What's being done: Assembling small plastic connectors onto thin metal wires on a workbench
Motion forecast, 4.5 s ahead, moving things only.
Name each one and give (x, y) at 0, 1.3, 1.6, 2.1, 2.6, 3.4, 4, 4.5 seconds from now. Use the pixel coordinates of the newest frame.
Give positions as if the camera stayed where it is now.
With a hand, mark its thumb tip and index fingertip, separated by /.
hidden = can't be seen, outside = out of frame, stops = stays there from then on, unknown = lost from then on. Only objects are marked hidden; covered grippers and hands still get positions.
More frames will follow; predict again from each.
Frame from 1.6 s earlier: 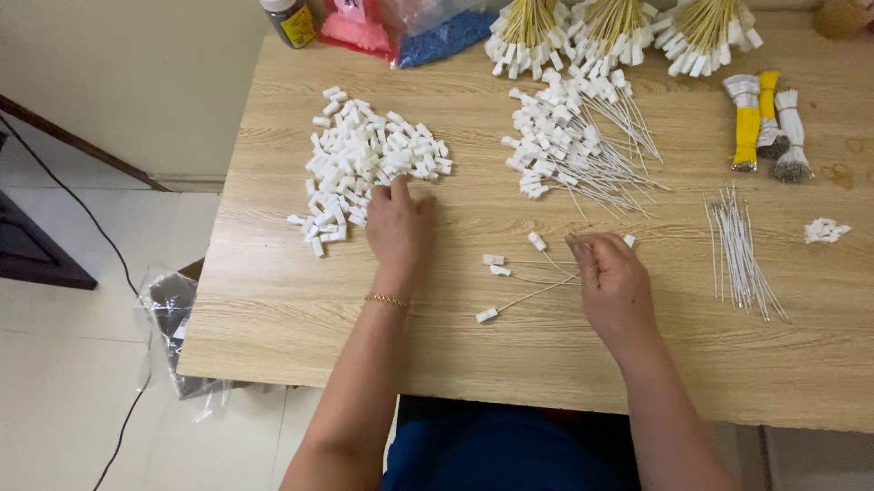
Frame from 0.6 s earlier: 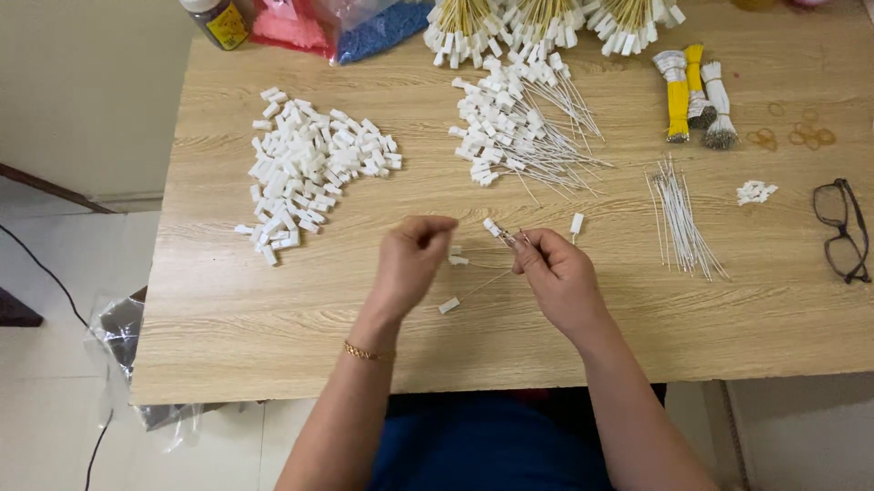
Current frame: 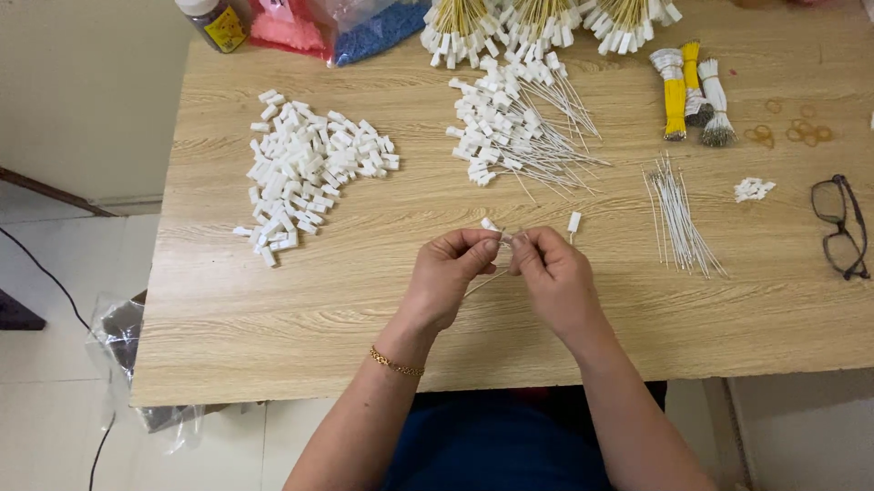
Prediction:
small bunch of thin wires: (519, 243) (529, 248) (527, 249) (517, 241) (528, 241) (515, 245) (497, 233) (511, 220)
wire with white connector: (498, 235) (498, 235) (498, 235) (498, 235) (498, 235) (498, 235) (478, 217) (509, 228)
wire with white connector: (572, 233) (572, 233) (572, 233) (572, 233) (572, 233) (572, 233) (572, 233) (562, 208)
white plastic connector: (497, 237) (493, 243) (492, 246) (492, 247) (497, 236) (536, 203) stops
handful of white connectors: (373, 149) (373, 149) (373, 149) (373, 149) (373, 149) (368, 192) (376, 215) (383, 220)
left hand: (498, 243)/(498, 238) (481, 233)/(489, 234) (480, 231)/(489, 233) (484, 234)/(488, 237) (467, 210)/(461, 202) (424, 223)/(410, 196) (454, 240)/(451, 216) (505, 251)/(489, 204)
right hand: (517, 238)/(512, 254) (516, 246)/(515, 260) (512, 249)/(511, 263) (514, 247)/(513, 257) (516, 242)/(518, 255) (510, 247)/(507, 239) (494, 247)/(496, 229) (558, 227)/(570, 238)

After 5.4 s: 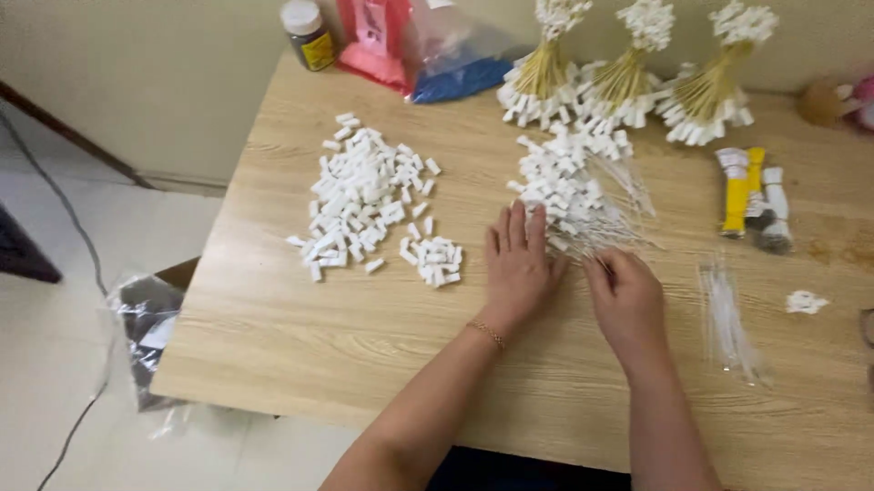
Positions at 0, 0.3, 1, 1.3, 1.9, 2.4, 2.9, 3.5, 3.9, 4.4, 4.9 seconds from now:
small bunch of thin wires: (599, 265) (597, 289) (595, 304) (593, 310) (610, 332) (606, 334) (608, 317) stops
handful of white connectors: (433, 256) (420, 234) (430, 248) (426, 254) (434, 255) (427, 251) (431, 265) stops
white plastic connector: hidden hidden hidden hidden hidden hidden (524, 269) (563, 291) (565, 290) (560, 303) (555, 291)
left hand: (568, 259)/(538, 206) (468, 260)/(457, 237) (457, 269)/(450, 264) (455, 280)/(458, 276) (460, 284)/(463, 279) (473, 277)/(467, 273) (523, 288)/(528, 263) (552, 317)/(560, 276) (544, 295)/(560, 283) (555, 310)/(570, 279) (548, 284)/(547, 270)
right hand: (587, 262)/(590, 262) (586, 294)/(584, 286) (575, 297)/(569, 301) (573, 303)/(567, 307) (589, 326)/(582, 329) (582, 325)/(576, 327) (579, 311)/(577, 309) (592, 307)/(585, 316) (592, 305)/(587, 313) (580, 309)/(576, 315) (585, 314)/(594, 318)

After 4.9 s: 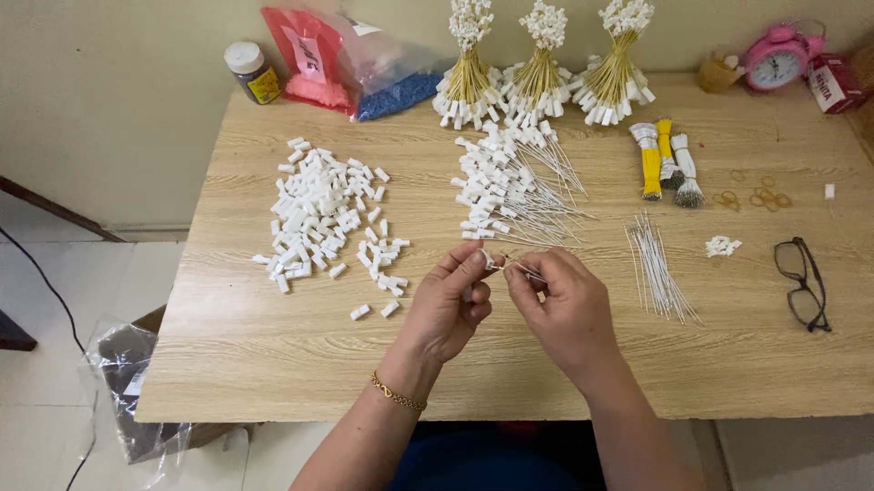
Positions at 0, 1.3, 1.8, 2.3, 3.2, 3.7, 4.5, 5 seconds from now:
small bunch of thin wires: (529, 273) (517, 269) (529, 248) (540, 260) (548, 269) (547, 273) (542, 267) (534, 264)
white plastic connector: hidden hidden hidden (477, 260) (498, 262) stops
left hand: (480, 254)/(481, 243) (492, 262)/(481, 260) (483, 248)/(468, 245) (486, 268)/(486, 243) (501, 267)/(504, 245) (497, 268)/(497, 251) stops
right hand: (507, 270)/(515, 272) (510, 266)/(513, 277) (532, 251)/(525, 251) (526, 258)/(520, 252) (525, 262)/(525, 269) stops

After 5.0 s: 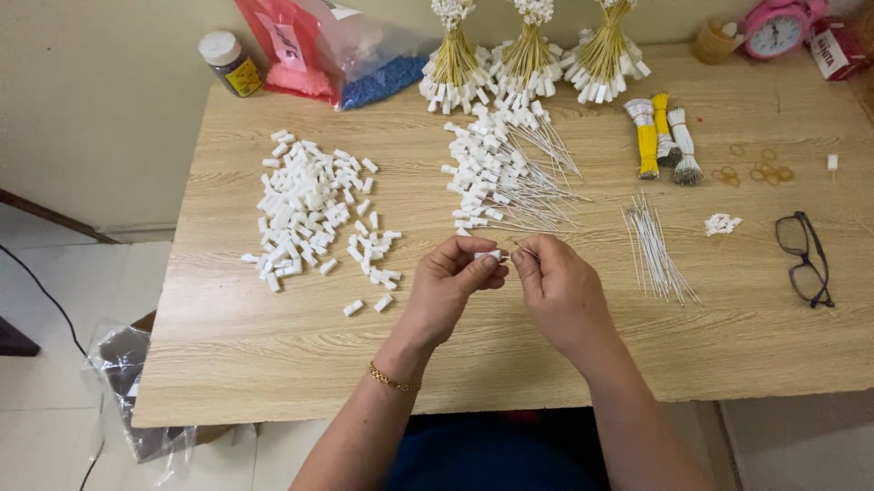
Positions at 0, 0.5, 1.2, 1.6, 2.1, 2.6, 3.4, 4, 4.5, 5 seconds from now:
small bunch of thin wires: (527, 254) (521, 255) (497, 261) hidden hidden hidden hidden hidden hidden hidden
left hand: (492, 258)/(492, 246) (499, 265)/(500, 253) (489, 267)/(488, 256) (393, 301)/(378, 282) (395, 298)/(402, 287) unknown
right hand: (516, 254)/(520, 261) (513, 256)/(519, 264) (497, 265)/(502, 275) (499, 226)/(496, 229) (532, 242)/(531, 239) (511, 262)/(506, 266) (545, 232)/(539, 246) (537, 236)/(533, 251) (548, 232)/(544, 239) (537, 234)/(538, 245)

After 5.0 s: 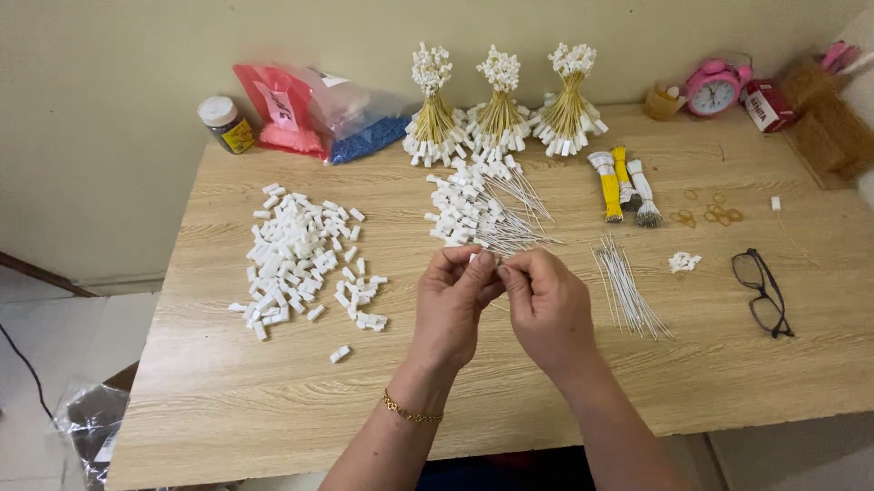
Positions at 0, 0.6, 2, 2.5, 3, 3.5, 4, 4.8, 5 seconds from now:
thick bunch of thin wires: (625, 286) (625, 286) (594, 236) (519, 287) (514, 280) (522, 273) (528, 278) (520, 274) (515, 272)
white plastic connector: (477, 258) (467, 284) (467, 284) (467, 284) (467, 284) (467, 284) hidden hidden hidden
white plastic connector: hidden hidden hidden hidden hidden (443, 261) (474, 270) (483, 269) (482, 270)
left hand: (485, 253)/(478, 250) (464, 245)/(454, 246) (427, 254)/(426, 233) (467, 278)/(469, 255) (379, 281)/(374, 271) (444, 268)/(442, 252) (458, 271)/(471, 259) (474, 273)/(476, 263) (471, 273)/(474, 263)
right hand: (503, 263)/(505, 273) (539, 267)/(540, 264) (603, 251)/(591, 251) (517, 294)/(508, 292) (498, 283)/(496, 281) (504, 272)/(501, 283) (502, 279)/(507, 290) (498, 270)/(503, 287) (499, 269)/(502, 282)

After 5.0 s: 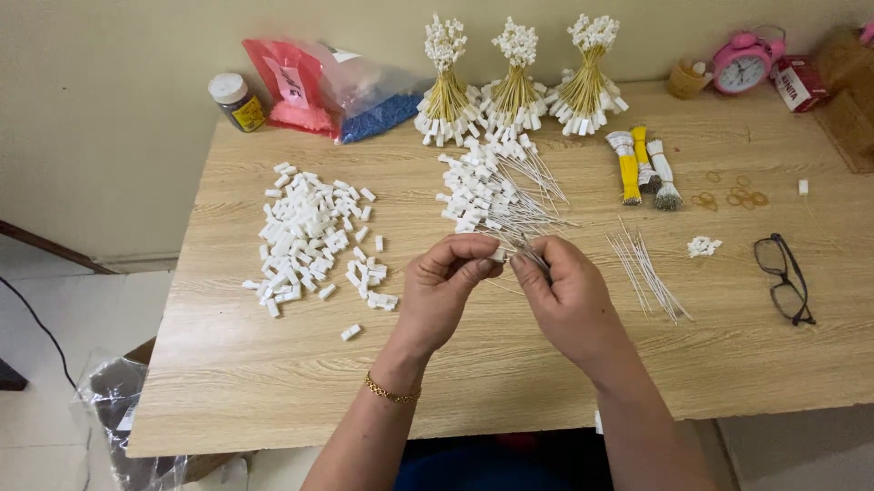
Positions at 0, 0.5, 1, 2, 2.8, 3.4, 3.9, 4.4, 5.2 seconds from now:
thick bunch of thin wires: (535, 258) (523, 244) (559, 233) (538, 246) (537, 270) (529, 261) (521, 260) (510, 248) (497, 237)
white plastic connector: (498, 255) (486, 246) (449, 276) hidden hidden hidden hidden hidden hidden
left hand: (489, 258)/(492, 248) (483, 254)/(483, 245) (394, 243)/(390, 235) (499, 247)/(503, 244) (472, 232)/(478, 240) (483, 234)/(482, 248) (486, 236)/(484, 251) (433, 245)/(417, 229) (470, 239)/(472, 224)
right hand: (518, 254)/(521, 268) (519, 241)/(519, 258) (557, 229)/(553, 235) (527, 247)/(523, 259) (512, 261)/(520, 267) (513, 261)/(516, 265) (515, 262)/(519, 262) (506, 255)/(509, 260) (496, 243)/(497, 249)

